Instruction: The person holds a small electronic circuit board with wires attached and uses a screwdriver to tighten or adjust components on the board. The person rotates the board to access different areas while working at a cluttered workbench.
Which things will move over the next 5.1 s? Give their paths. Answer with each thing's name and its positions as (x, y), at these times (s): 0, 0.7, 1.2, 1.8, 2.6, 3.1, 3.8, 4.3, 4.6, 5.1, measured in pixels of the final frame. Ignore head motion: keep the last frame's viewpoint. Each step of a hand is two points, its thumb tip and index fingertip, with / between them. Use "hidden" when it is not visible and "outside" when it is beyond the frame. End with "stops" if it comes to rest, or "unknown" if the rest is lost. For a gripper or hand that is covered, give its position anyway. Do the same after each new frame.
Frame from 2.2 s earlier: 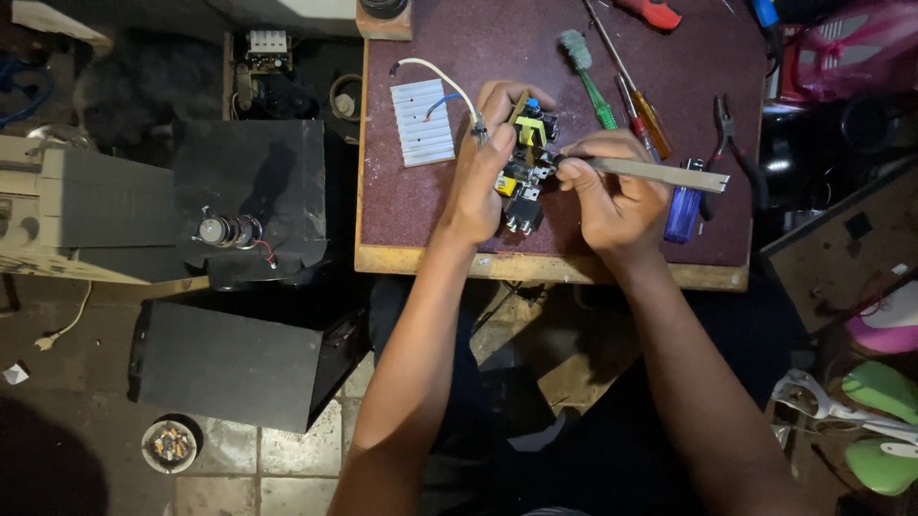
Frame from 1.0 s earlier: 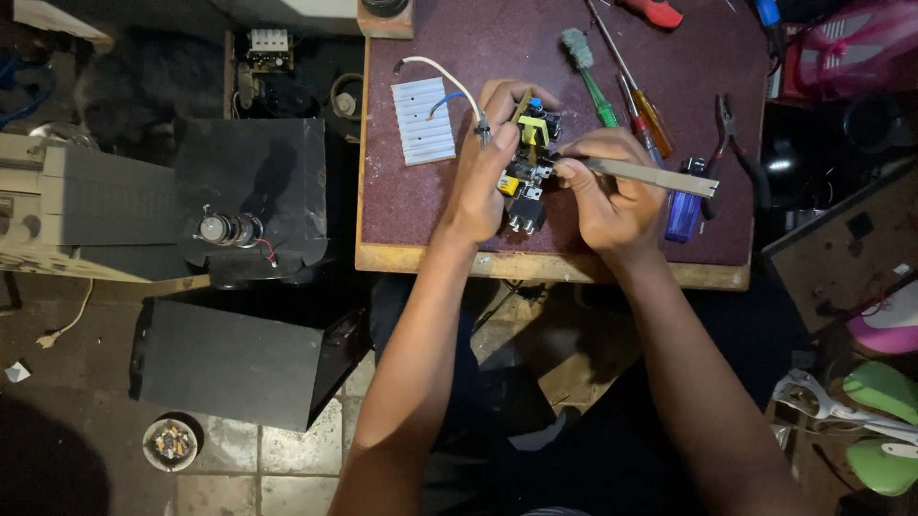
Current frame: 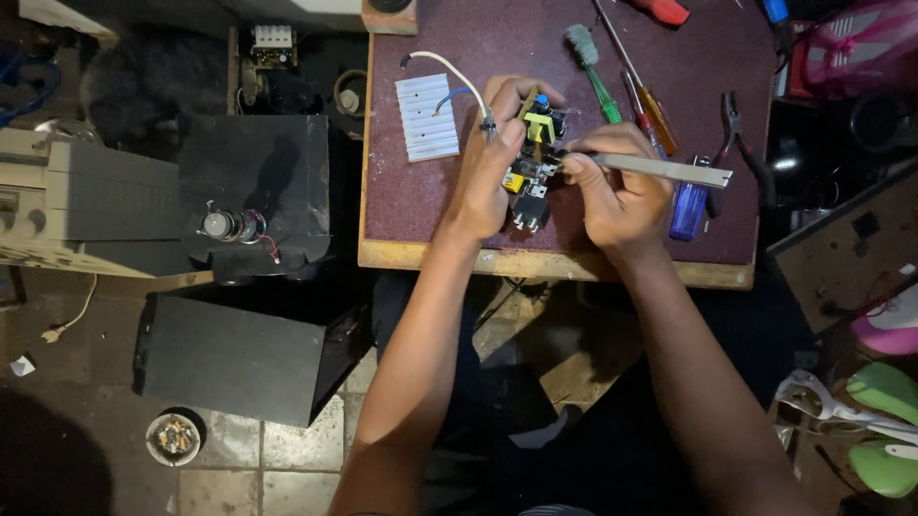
small circuit board with wires: (534, 158) (533, 157) (535, 158) (536, 158) (535, 159) (536, 159) (532, 178) (535, 175) (544, 182) (536, 173)
silver metal utility knife: (650, 168) (670, 157) (654, 162) (650, 163) (664, 161) (659, 163) (730, 134) (734, 132) (719, 132) (725, 129)
left hand: (516, 126)/(560, 110) (519, 123)/(556, 108) (516, 126)/(560, 111) (519, 127)/(562, 111) (516, 127)/(558, 111) (517, 126)/(561, 109) (502, 181)/(570, 106) (513, 162)/(578, 103) (527, 156)/(597, 134) (518, 137)/(581, 108)
right hand: (568, 154)/(573, 149) (593, 144)/(595, 145) (577, 148)/(575, 161) (572, 149)/(573, 152) (585, 146)/(580, 162) (576, 151)/(578, 157) (672, 131)/(650, 125) (670, 123)/(652, 124) (655, 122)/(644, 114) (669, 118)/(658, 104)

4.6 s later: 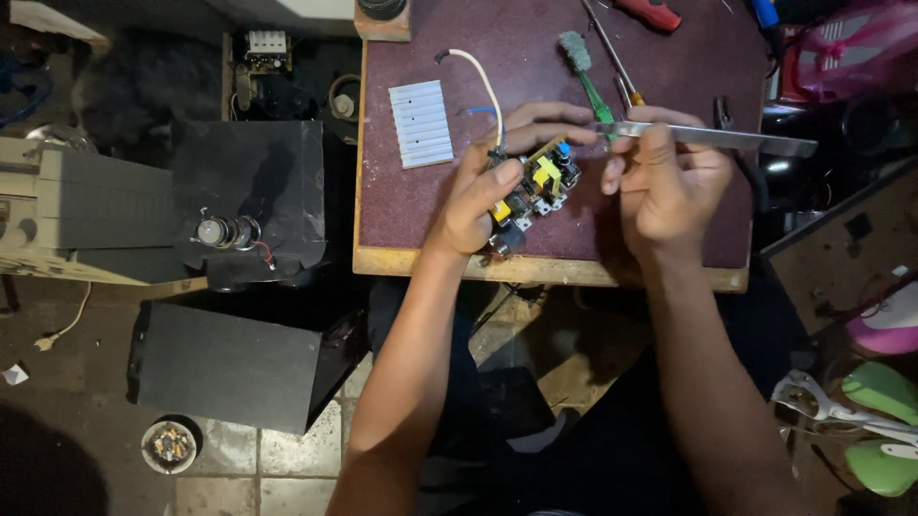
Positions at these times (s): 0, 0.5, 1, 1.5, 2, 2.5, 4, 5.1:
small circuit board with wires: (535, 191) (528, 181) (527, 171) stops
silver metal utility knife: (710, 138) (715, 135) (676, 167) (660, 170) (652, 171) (651, 169) (650, 174) (654, 179)
left hand: (518, 165)/(588, 142) (509, 146)/(572, 116) (506, 135)/(552, 91) stops
right hand: (646, 128)/(635, 120) (659, 124)/(649, 110) (592, 160)/(587, 149) (571, 174)/(569, 171) (564, 174)/(563, 170) (563, 171)/(560, 171) (561, 171)/(561, 168) (562, 182)/(559, 182)

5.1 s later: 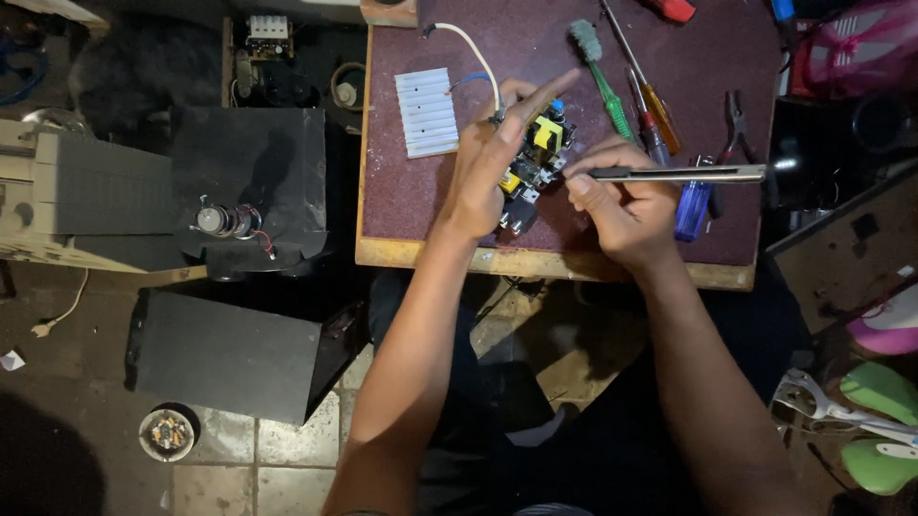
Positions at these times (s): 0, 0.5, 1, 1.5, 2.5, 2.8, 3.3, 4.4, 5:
silver metal utility knife: (667, 173) (651, 181) (649, 178) (651, 176) (656, 177) (667, 170) (675, 166) (641, 189) (656, 184)
right hand: (573, 174)/(569, 174) (558, 177)/(555, 177) (559, 175)/(556, 171) (559, 174)/(558, 172) (566, 176)/(564, 176) (571, 177)/(573, 179) (579, 172)/(580, 177) (547, 197)/(542, 193) (560, 192)/(557, 192)

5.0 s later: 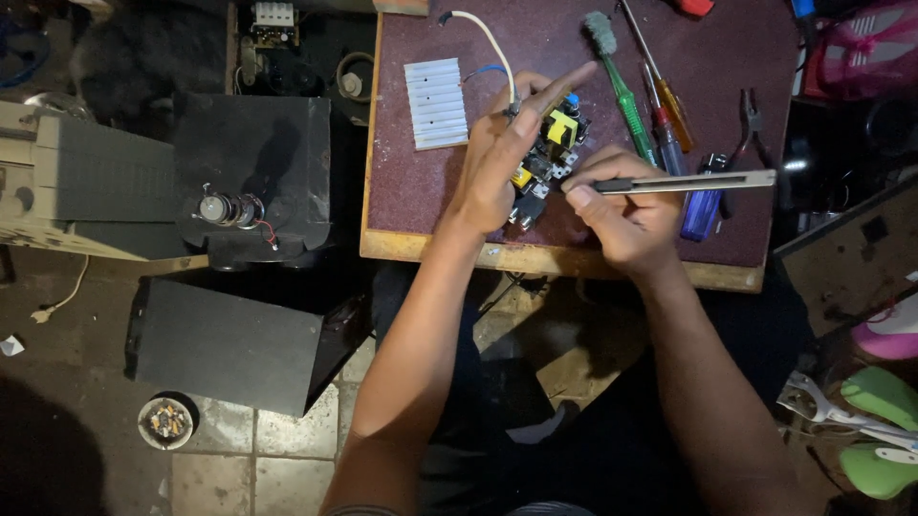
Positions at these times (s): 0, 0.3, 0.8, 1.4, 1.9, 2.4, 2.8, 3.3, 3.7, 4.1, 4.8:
small circuit board with wires: (545, 153) (543, 153) (539, 148) (541, 149) (540, 149) (538, 149) (538, 148) (540, 148) (539, 147) (537, 147) (523, 141)
silver metal utility knife: (671, 182) (674, 178) (674, 169) (669, 169) (659, 156) (652, 151) (646, 143) (646, 142) (650, 140) (649, 142) (725, 193)
left hand: (527, 115)/(579, 65) (524, 115)/(576, 65) (495, 87)/(565, 64) (499, 84)/(568, 63) (501, 84)/(569, 64) (500, 85)/(570, 63) (499, 87)/(569, 63) (498, 85)/(572, 63) (501, 86)/(570, 63) (493, 87)/(563, 59) (459, 90)/(454, 61)
right hand: (572, 188)/(568, 188) (575, 187)/(575, 190) (581, 176)/(582, 174) (579, 185)/(569, 181) (571, 179)/(567, 174) (567, 177)/(560, 167) (563, 175)/(556, 167) (560, 177)/(554, 171) (568, 170)/(560, 167) (564, 173)/(557, 167) (626, 160)/(614, 148)

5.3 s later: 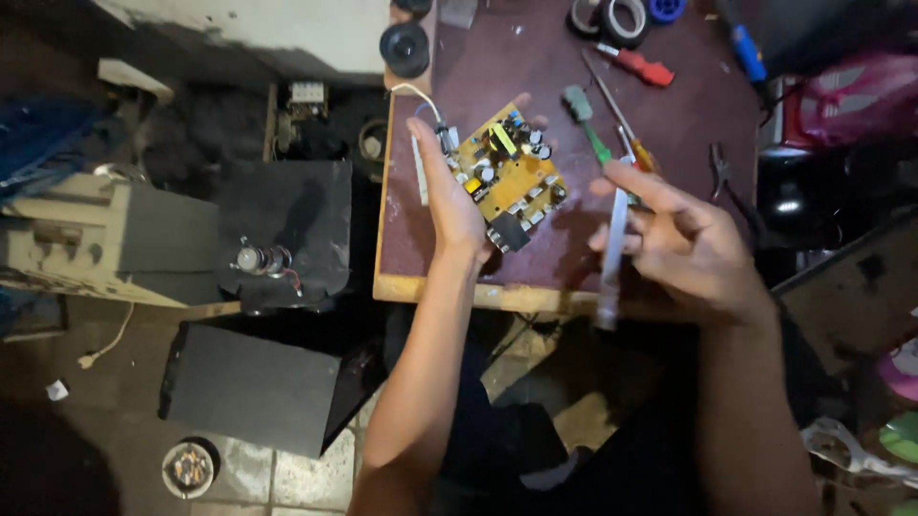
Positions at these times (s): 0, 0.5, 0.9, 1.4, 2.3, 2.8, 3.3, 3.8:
small circuit board with wires: (506, 175) (513, 156) stops
left hand: (410, 132)/(416, 117) (426, 125)/(422, 121) (431, 132)/(419, 125) (424, 134)/(417, 125) (418, 128)/(421, 123) (412, 124)/(415, 120) (417, 127)/(416, 122) (418, 134)/(410, 122)
right hand: (636, 261)/(614, 171) (565, 195)/(549, 184) (556, 181)/(549, 172) (553, 180)/(547, 177) (547, 186)/(538, 179) stops

